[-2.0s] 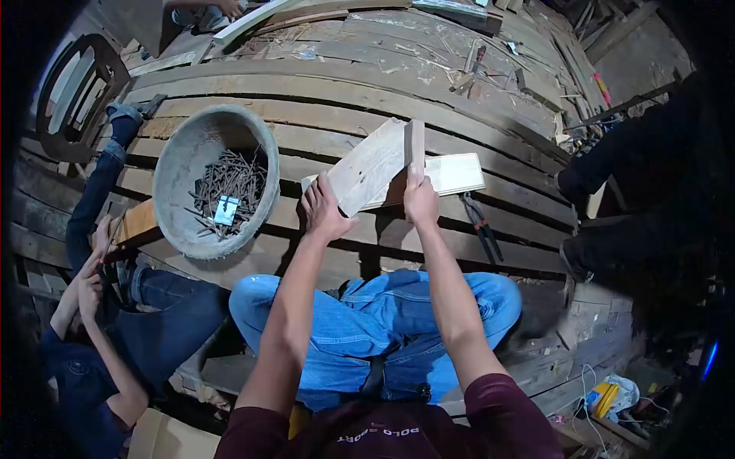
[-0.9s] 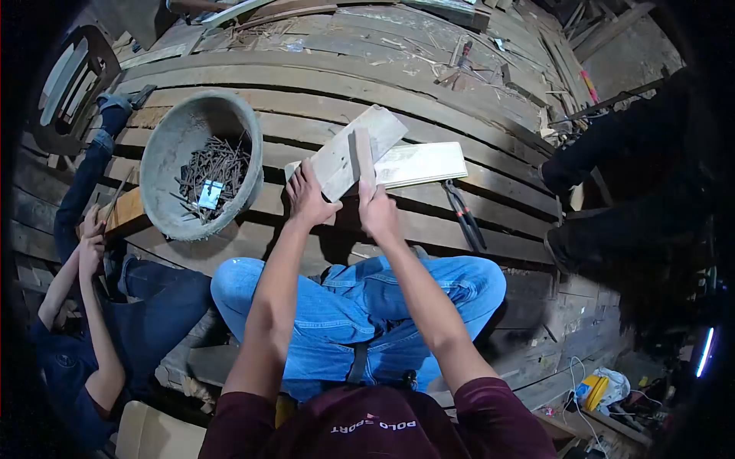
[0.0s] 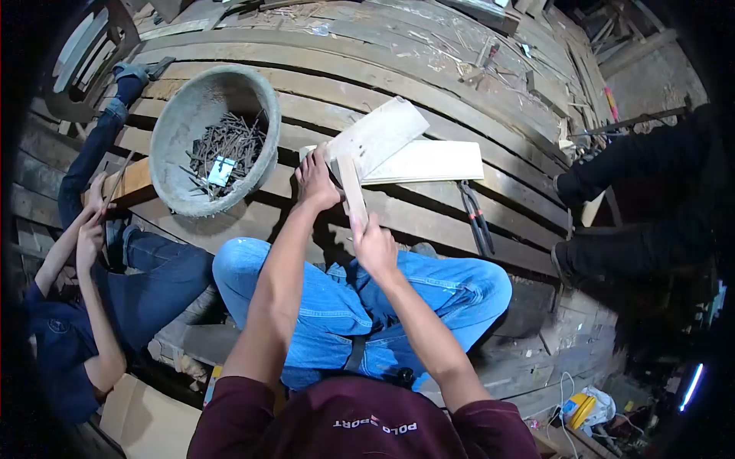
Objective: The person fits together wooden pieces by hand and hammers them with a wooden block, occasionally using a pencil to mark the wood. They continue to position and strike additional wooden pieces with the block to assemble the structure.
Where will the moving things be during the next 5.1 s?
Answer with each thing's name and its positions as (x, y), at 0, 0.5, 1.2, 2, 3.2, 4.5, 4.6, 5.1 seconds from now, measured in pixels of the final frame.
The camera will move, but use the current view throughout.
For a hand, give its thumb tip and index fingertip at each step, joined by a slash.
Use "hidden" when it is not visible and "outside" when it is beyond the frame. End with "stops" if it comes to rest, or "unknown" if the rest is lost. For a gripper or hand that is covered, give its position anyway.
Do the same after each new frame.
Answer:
narrow wooden block: (353, 193) (350, 198) (346, 195) (369, 163) (409, 160) (401, 180) (411, 171) (412, 169)
left hand: (344, 183)/(320, 143) (340, 181)/(321, 144) (337, 181)/(320, 145) (346, 195)/(320, 147) (342, 175)/(312, 140) (344, 191)/(327, 160) (344, 191)/(330, 164) (344, 189)/(332, 167)
right hand: (354, 217)/(368, 221) (352, 220)/(369, 222) (349, 218)/(366, 219) (369, 187)/(380, 197) (402, 186)/(403, 192) (388, 205)/(402, 208) (392, 197)/(405, 199) (390, 199)/(405, 196)

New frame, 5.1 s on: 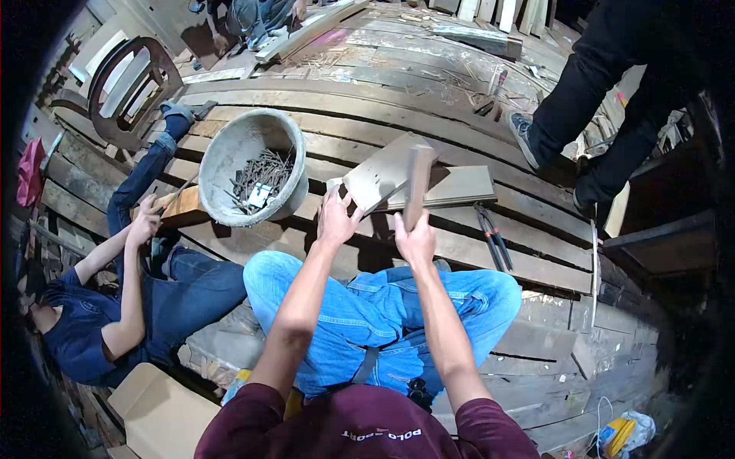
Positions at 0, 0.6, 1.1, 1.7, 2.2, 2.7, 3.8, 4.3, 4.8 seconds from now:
narrow wooden block: (417, 188) (391, 200) (387, 221) (390, 218) (392, 218) (386, 216) (388, 212) stops
left hand: (362, 210)/(352, 192) (358, 208)/(351, 201) (370, 207)/(353, 177) (375, 219)/(346, 180) (376, 219)/(347, 185) (373, 222)/(345, 187) (378, 223)/(359, 189) (372, 227)/(358, 181) (368, 231)/(361, 186)
right hand: (399, 214)/(414, 214) (388, 236)/(397, 235) (380, 254)/(395, 250) (379, 250)/(401, 241) (379, 251)/(402, 250) (369, 253)/(391, 250) (380, 242)/(399, 233) (379, 238)/(401, 226) (378, 234)/(394, 236)

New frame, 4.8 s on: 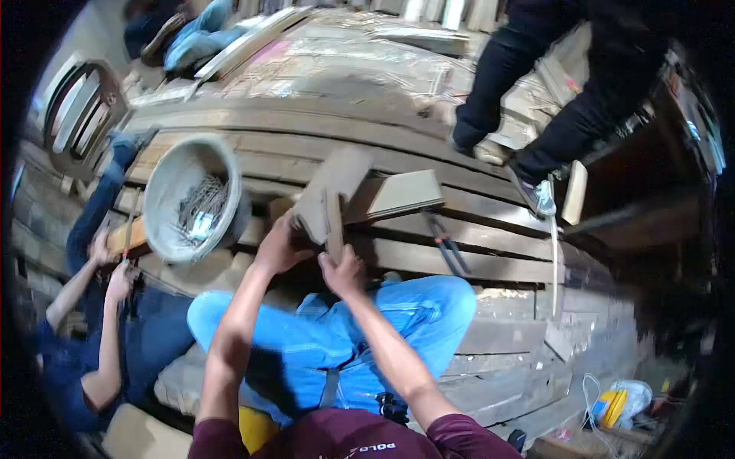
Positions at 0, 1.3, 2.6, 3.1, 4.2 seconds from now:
narrow wooden block: (334, 227) (333, 221) (339, 231) (340, 219) (369, 171)
left hand: (311, 253)/(299, 207) (314, 241)/(293, 204) (324, 247)/(298, 197) stops
right hand: (322, 253)/(339, 253) (328, 246)/(348, 244) (333, 259)/(353, 261) (334, 246)/(353, 250) (359, 189)/(377, 198)

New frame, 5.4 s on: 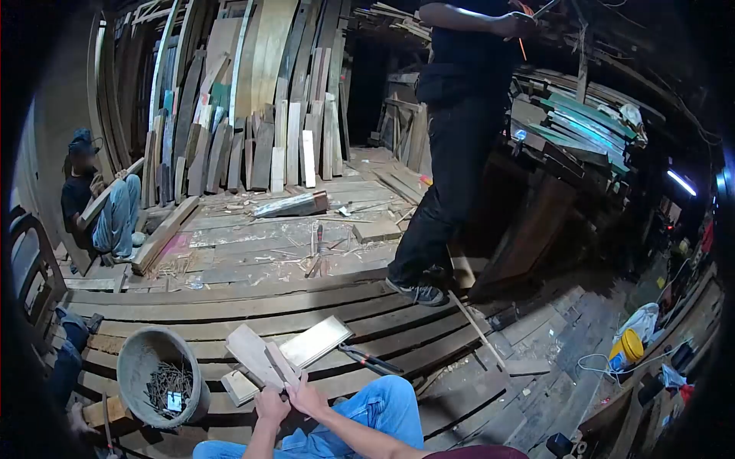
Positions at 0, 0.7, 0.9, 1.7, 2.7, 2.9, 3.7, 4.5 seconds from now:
wide pale wooden board: (260, 357) (258, 355) (256, 356) (254, 354) (267, 371) stops
narrow wooden block: (284, 367) (274, 362) (272, 362) (281, 340) (274, 356) (274, 356) (270, 354) (263, 371)
left hand: (288, 396)/(277, 393) (267, 388)/(266, 389) (270, 389)/(269, 387) (266, 374)/(244, 345) (269, 404)/(238, 373) (267, 404)/(238, 373) (268, 407)/(238, 373) (273, 407)/(236, 374)
right hand: (285, 384)/(305, 372) (287, 392)/(297, 364) (286, 394)/(297, 360) (294, 366)/(298, 342) (290, 381)/(297, 351) (289, 381)/(297, 351) (286, 379)/(293, 346) (279, 389)/(270, 370)

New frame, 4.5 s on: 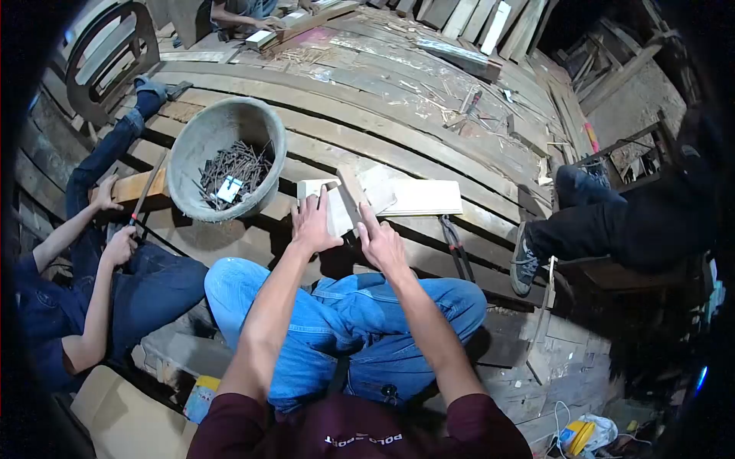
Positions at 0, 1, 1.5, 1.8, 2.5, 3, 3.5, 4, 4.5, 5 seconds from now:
wide pale wooden board: (357, 200) (356, 200) (357, 198) (356, 199) (358, 199) (352, 198) (357, 199) (358, 189) (358, 188) (361, 181)
narrow wooden block: (357, 199) (371, 188) (368, 200) (363, 203) (361, 190) (381, 179) (375, 211) (378, 207) (376, 203) (377, 197)
left hand: (338, 242)/(322, 187) (338, 239)/(323, 188) (339, 240)/(323, 186) (339, 239)/(324, 186) (337, 239)/(325, 185) (339, 240)/(325, 186) (339, 239)/(326, 186) (343, 230)/(325, 182) (347, 228)/(328, 182) (355, 222)/(333, 177)
right hand: (361, 227)/(365, 203) (368, 213)/(376, 190) (365, 224)/(375, 198) (363, 228)/(372, 201) (357, 217)/(368, 191) (375, 202)/(386, 180) (367, 242)/(383, 213) (366, 239)/(384, 211) (362, 235)/(383, 206) (363, 227)/(384, 200)

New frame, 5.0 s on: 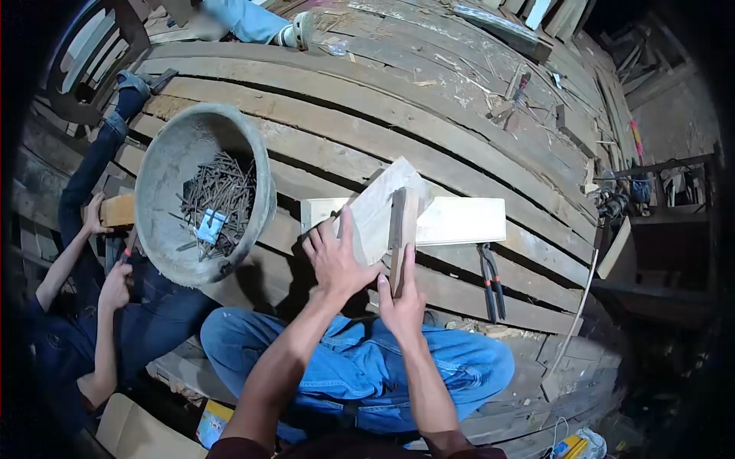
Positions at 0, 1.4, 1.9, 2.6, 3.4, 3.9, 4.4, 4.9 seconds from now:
wide pale wooden board: (384, 211) (372, 228) (372, 226) (385, 219) (391, 218) (382, 218) stops
narrow wooden block: (404, 239) (403, 294) (385, 276) (381, 273) (398, 276) (394, 275) (385, 273) (415, 274)
left hand: (374, 265)/(345, 207) (343, 280)/(315, 239) (348, 282)/(316, 236) (362, 277)/(343, 241) (349, 265)/(341, 240) (353, 265)/(346, 239) (347, 266)/(342, 238) (342, 256)/(324, 224)
right hand: (383, 279)/(414, 245) (378, 330)/(419, 311) (379, 315)/(403, 283) (375, 309)/(397, 277) (381, 316)/(417, 294) (378, 314)/(419, 289) (379, 313)/(409, 278) (392, 309)/(437, 287)

